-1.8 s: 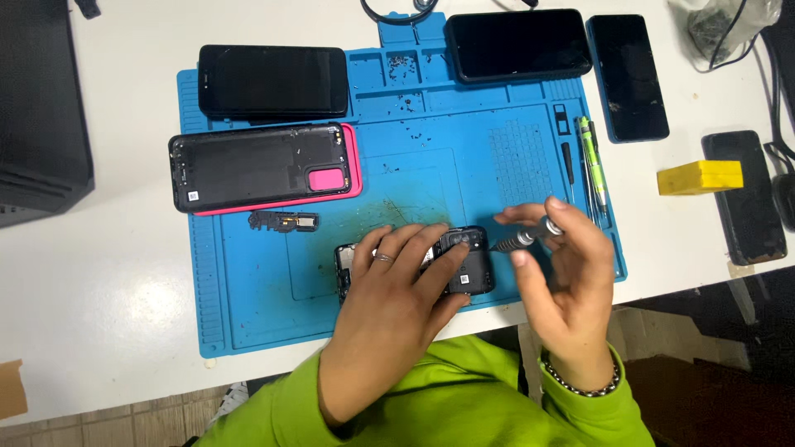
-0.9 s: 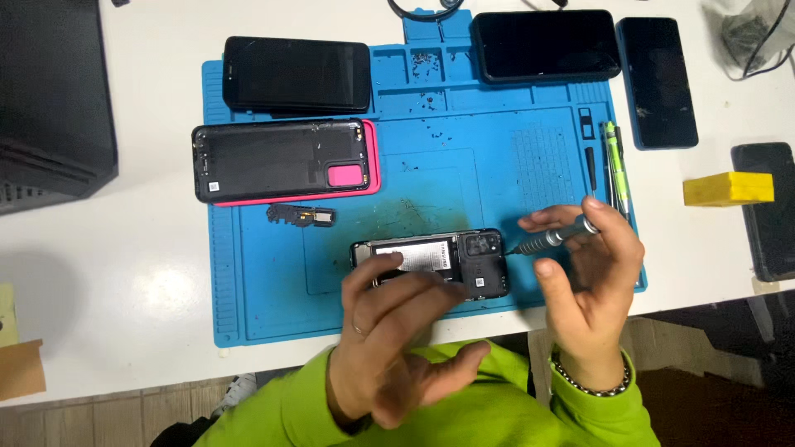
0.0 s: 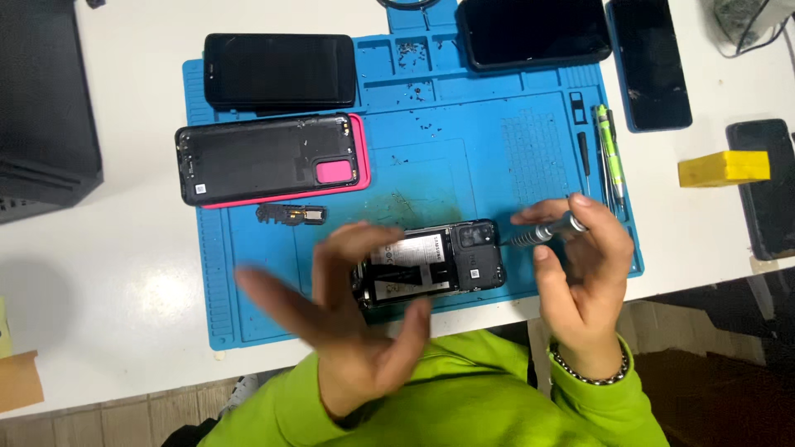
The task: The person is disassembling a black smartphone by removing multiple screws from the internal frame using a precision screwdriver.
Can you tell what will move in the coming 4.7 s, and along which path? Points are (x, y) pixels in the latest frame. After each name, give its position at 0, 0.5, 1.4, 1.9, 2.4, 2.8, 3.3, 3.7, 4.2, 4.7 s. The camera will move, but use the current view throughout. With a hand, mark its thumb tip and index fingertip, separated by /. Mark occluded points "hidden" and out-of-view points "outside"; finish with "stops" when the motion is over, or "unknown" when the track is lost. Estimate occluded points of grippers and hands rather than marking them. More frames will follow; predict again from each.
silver precision screwdriver: (544, 232) (549, 232) (563, 222) (549, 225) (538, 227) (548, 219) (547, 229) (548, 223) (548, 232) (548, 231)
black wireless earbud: hidden hidden hidden hidden hidden (179, 254) (204, 252) stops
left hand: (418, 286)/(258, 248) (467, 319)/(457, 318) (463, 295)/(493, 246) outside (260, 318)/(262, 304) (209, 258)/(191, 230) (513, 314)/(497, 251) (513, 309)/(490, 229) (510, 310)/(468, 241) (501, 302)/(505, 213)
right hand: (544, 247)/(581, 201) (543, 245)/(584, 199) (542, 252)/(597, 191) unknown

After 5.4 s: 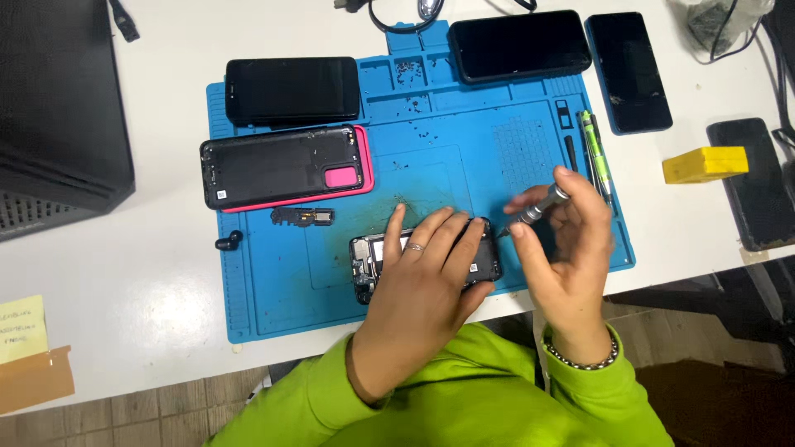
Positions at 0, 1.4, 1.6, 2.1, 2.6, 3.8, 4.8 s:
silver precision screwdriver: (532, 214) (534, 216) (542, 217) (557, 219) (562, 249) (570, 232) (563, 228)
left hand: (494, 284)/(482, 223) (488, 288)/(478, 226) (499, 277)/(444, 227) (493, 276)/(476, 208) (475, 263)/(473, 262) (441, 181)/(443, 173) outside/(453, 313)
right hand: (522, 225)/(559, 176) (517, 228)/(562, 184) (523, 229)/(570, 185) (536, 229)/(591, 190) (533, 264)/(615, 227) (545, 242)/(620, 203) (546, 235)/(615, 191)

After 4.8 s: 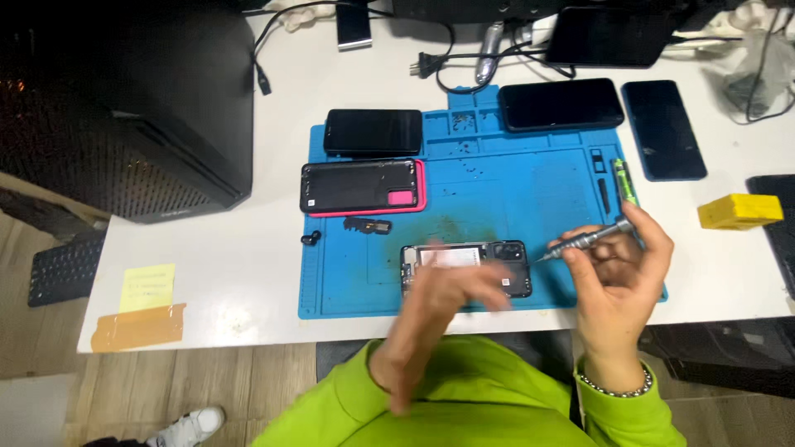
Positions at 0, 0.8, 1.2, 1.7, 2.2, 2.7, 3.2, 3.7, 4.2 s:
silver precision screwdriver: (586, 240) (582, 241) (570, 244) (566, 250) (564, 261) stops
left hand: (437, 409)/(479, 270) (529, 314)/(475, 249) (541, 309)/(528, 231) (530, 298)/(526, 234) (531, 300)/(527, 236) (529, 300)/(526, 235) (527, 302)/(526, 237) (526, 301)/(526, 248) (524, 301)/(528, 261)
right hand: (571, 246)/(630, 208) (572, 242)/(625, 203) (556, 248)/(593, 210) (557, 258)/(581, 218) (564, 268)/(584, 226) (561, 266)/(572, 215) (565, 271)/(580, 223) (560, 270)/(585, 218) (566, 270)/(588, 220)

